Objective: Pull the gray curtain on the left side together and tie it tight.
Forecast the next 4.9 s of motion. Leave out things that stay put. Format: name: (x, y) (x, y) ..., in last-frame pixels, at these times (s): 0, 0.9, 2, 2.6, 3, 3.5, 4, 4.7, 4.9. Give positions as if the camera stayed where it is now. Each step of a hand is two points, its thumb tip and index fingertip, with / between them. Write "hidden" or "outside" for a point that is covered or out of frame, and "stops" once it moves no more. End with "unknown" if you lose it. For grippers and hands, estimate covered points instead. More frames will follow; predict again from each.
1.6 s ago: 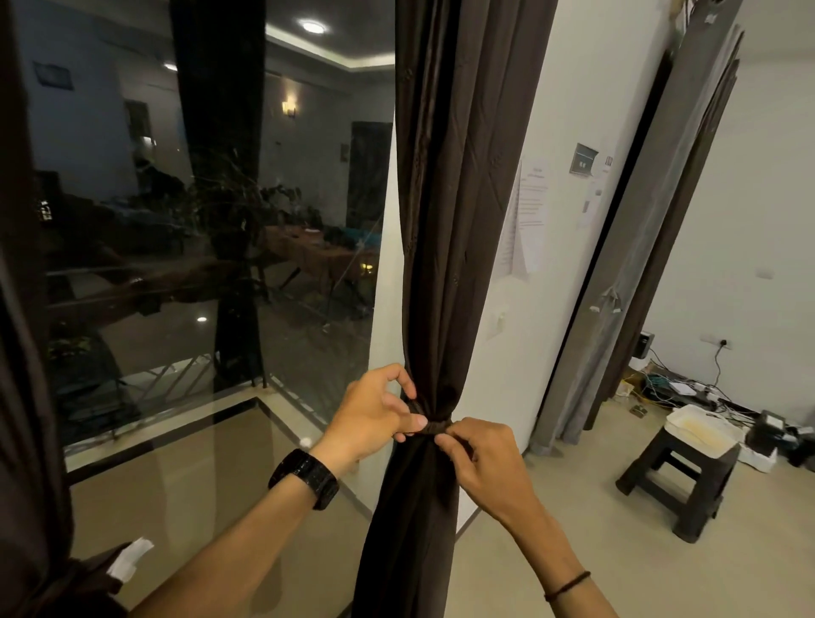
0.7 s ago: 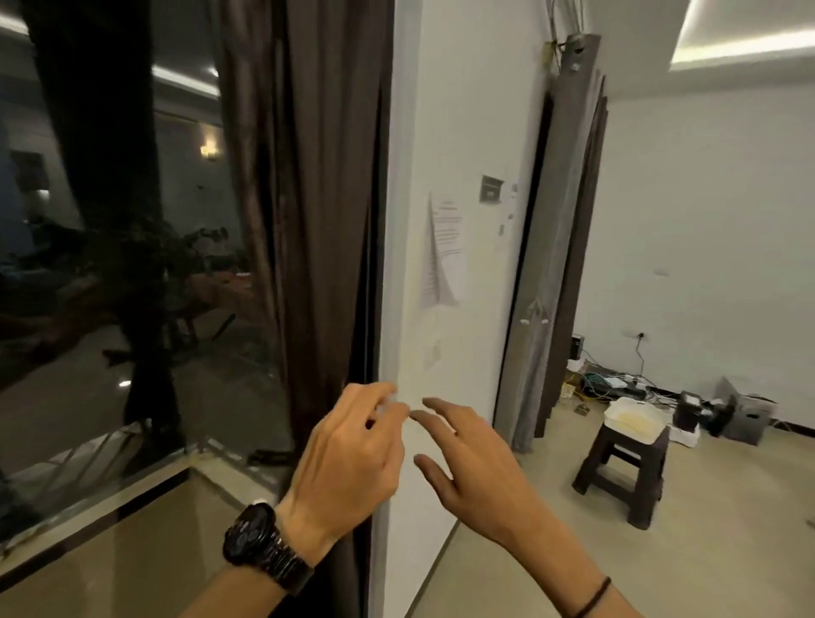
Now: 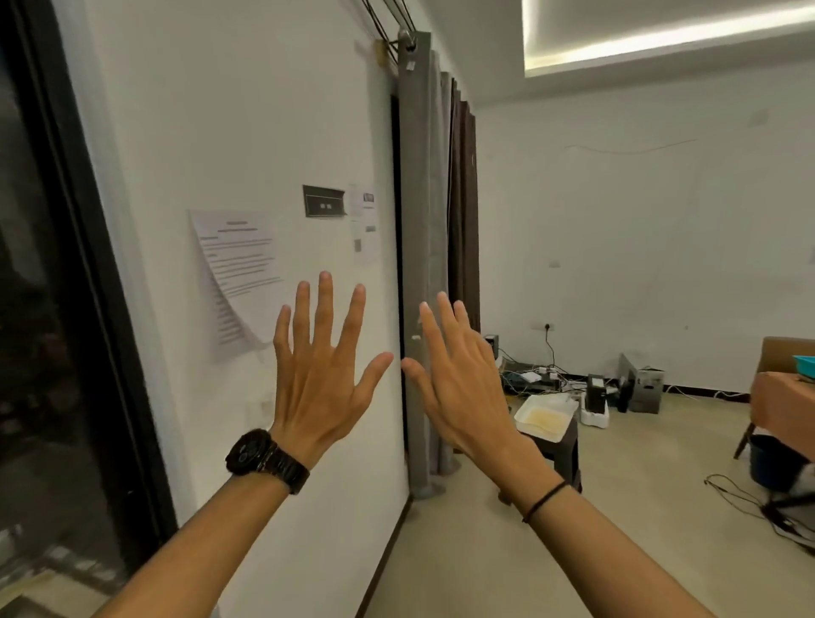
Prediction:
gray curtain: (423, 261) (423, 261) (421, 187) (413, 178) (412, 171) (414, 163) (414, 161) (410, 186) (409, 197)
left hand: (387, 351)/(351, 287) (458, 229)/(454, 203) (428, 174)/(434, 151) (413, 168)/(408, 144) (428, 164)/(430, 137) (424, 162)/(424, 135) (422, 163)/(422, 136) (427, 194)/(421, 167) (420, 206)/(429, 180)
right hand: (406, 355)/(427, 304) (470, 240)/(478, 223) (436, 171)/(441, 171) (431, 152)/(434, 164) (439, 162)/(442, 166) (439, 137)/(438, 143) (429, 126)/(431, 134) (432, 184)/(439, 170) (437, 204)/(441, 192)

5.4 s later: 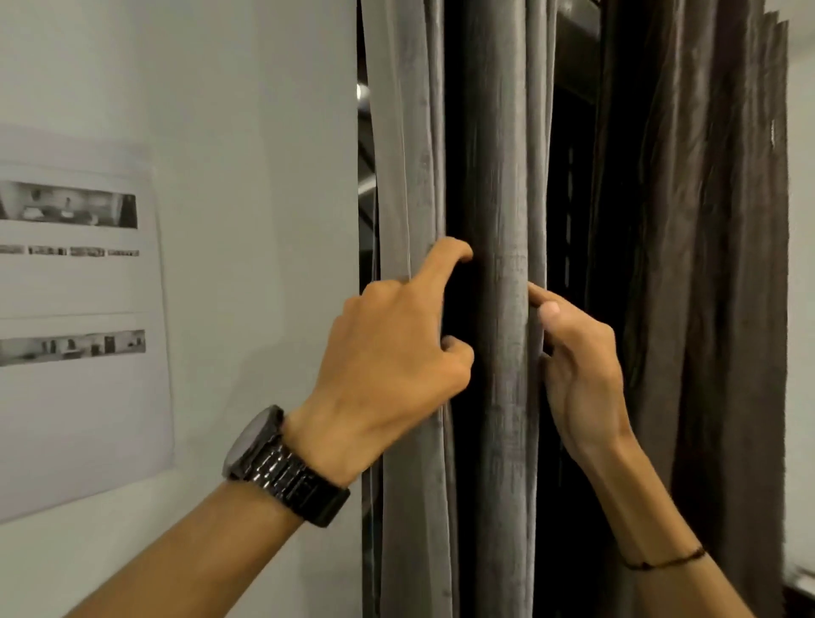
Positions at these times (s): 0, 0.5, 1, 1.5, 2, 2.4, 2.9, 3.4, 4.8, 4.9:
gray curtain: (471, 312) (451, 384) (421, 490) (421, 546) (428, 596) (443, 571) (422, 571) (425, 566) (408, 565) (402, 564)
left hand: (451, 337)/(474, 253) (484, 394)/(448, 286) outside outside outside outside outside outside outside outside
right hand: (536, 309)/(505, 281) (452, 444)/(507, 371) outside/(448, 532) outside outside outside/(469, 617) (457, 603)/outside outside outside outside

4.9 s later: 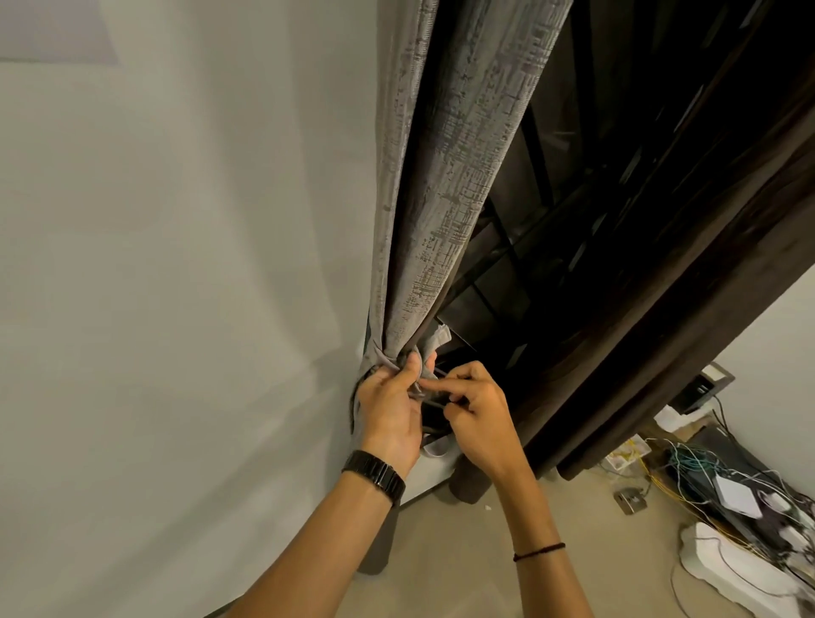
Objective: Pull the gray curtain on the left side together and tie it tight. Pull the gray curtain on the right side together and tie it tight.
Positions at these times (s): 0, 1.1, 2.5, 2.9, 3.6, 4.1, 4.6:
gray curtain: (415, 280) (381, 316) (477, 343) (461, 331) (549, 215) hidden hidden
left hand: (420, 360)/(421, 350) (421, 402)/(424, 384) (453, 401)/(449, 407) (424, 393)/(433, 398) (435, 335)/(441, 333) (655, 186)/(702, 101) outside
right hand: (451, 405)/(415, 379) (410, 369)/(443, 373) (452, 413)/(444, 409) (434, 408)/(428, 392) (497, 347)/(485, 318) (690, 200)/(729, 142) outside

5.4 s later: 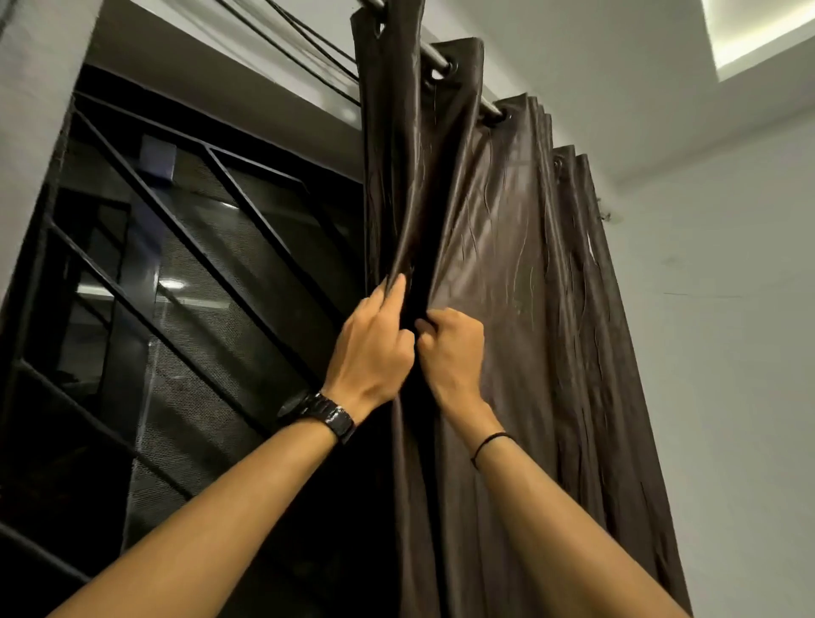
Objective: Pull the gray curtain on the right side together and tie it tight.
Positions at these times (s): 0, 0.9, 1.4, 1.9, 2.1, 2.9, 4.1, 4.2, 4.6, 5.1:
dark brown curtain: (458, 331) (427, 304) (409, 301) (372, 307) (345, 328) (410, 438) (376, 482) (377, 478) (362, 473) (374, 452)
left hand: (401, 326)/(396, 272) (412, 233)/(401, 174) (379, 295)/(371, 194) (363, 300)/(340, 200) (349, 272)/(310, 210) (372, 495)/(379, 444) (327, 532)/(282, 487) (320, 524)/(302, 516) (390, 500)/(378, 543) (358, 507)/(330, 522)
right hand: (422, 325)/(431, 339) (376, 240)/(383, 267) (471, 284)/(522, 271) (380, 250)/(376, 256) (340, 222)/(344, 243) (453, 519)/(457, 447) (375, 567)/(373, 525) (376, 568)/(375, 528) (346, 592)/(340, 522) (368, 474)/(356, 482)

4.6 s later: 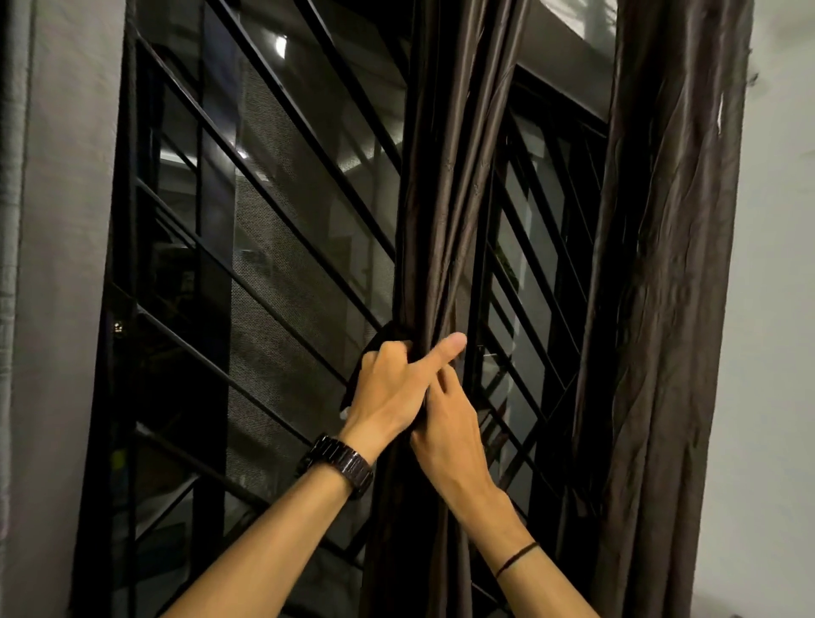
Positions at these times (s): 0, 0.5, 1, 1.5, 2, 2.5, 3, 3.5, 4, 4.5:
dark brown curtain: (429, 319) (441, 303) (418, 313) (449, 330) (455, 340) (453, 340) (474, 342) (484, 330) (486, 338) (488, 350)
left hand: (457, 336)/(441, 372) (426, 342)/(401, 350) (395, 331)/(381, 347) (428, 353)/(451, 364) (452, 386)/(461, 399) (459, 373)/(466, 381) (476, 380)/(467, 382) (473, 376)/(486, 381) (471, 381)/(485, 381) (457, 384)/(473, 384)
right hand: (411, 404)/(407, 354) (431, 324)/(419, 331) (451, 332)/(455, 345) (467, 354)/(475, 361) (478, 362)/(473, 354) (475, 394)/(461, 365) (486, 399)/(468, 396) (484, 362)/(491, 363) (491, 369)/(490, 351) (479, 390)/(494, 392)

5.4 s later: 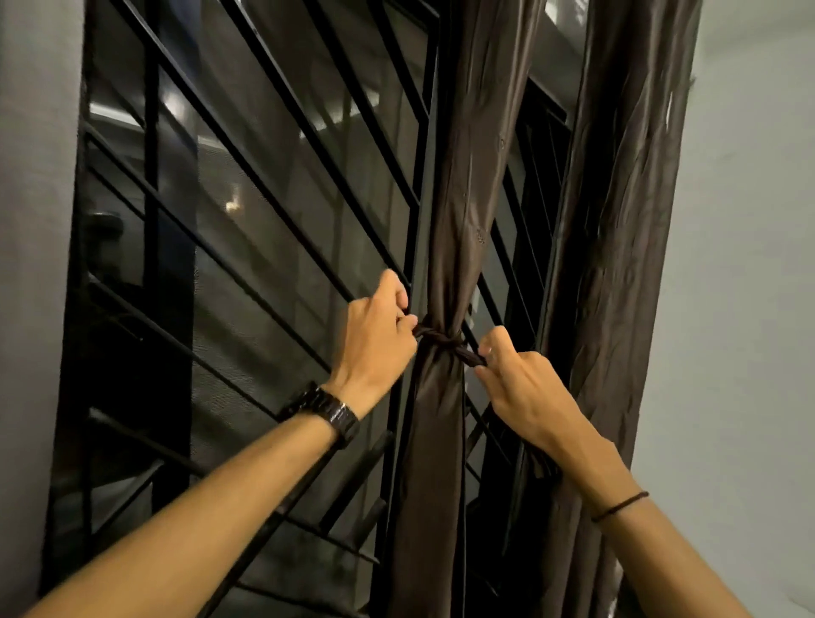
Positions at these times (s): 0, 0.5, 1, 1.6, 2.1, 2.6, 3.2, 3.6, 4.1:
dark brown curtain: (446, 319) (584, 39) stops
dark brown curtain: (605, 306) (605, 306) (605, 306) (654, 204) (671, 179) (678, 183) (655, 210) (637, 266) (599, 328)
left hand: (406, 321)/(401, 311) (520, 297)/(530, 258) (600, 249)/(600, 205) (598, 199)/(631, 157) (582, 181)/(589, 128) (607, 176)/(633, 107) (595, 197)/(601, 124) (571, 269)/(568, 222) (570, 300)/(557, 295)
right hand: (479, 368)/(484, 356) (544, 302)/(565, 264) (613, 269)/(626, 238) (629, 198)/(632, 201) (618, 138)/(619, 168) (644, 161)/(647, 175) (600, 186)/(611, 142) (602, 241)/(631, 218) (555, 327)/(564, 291)

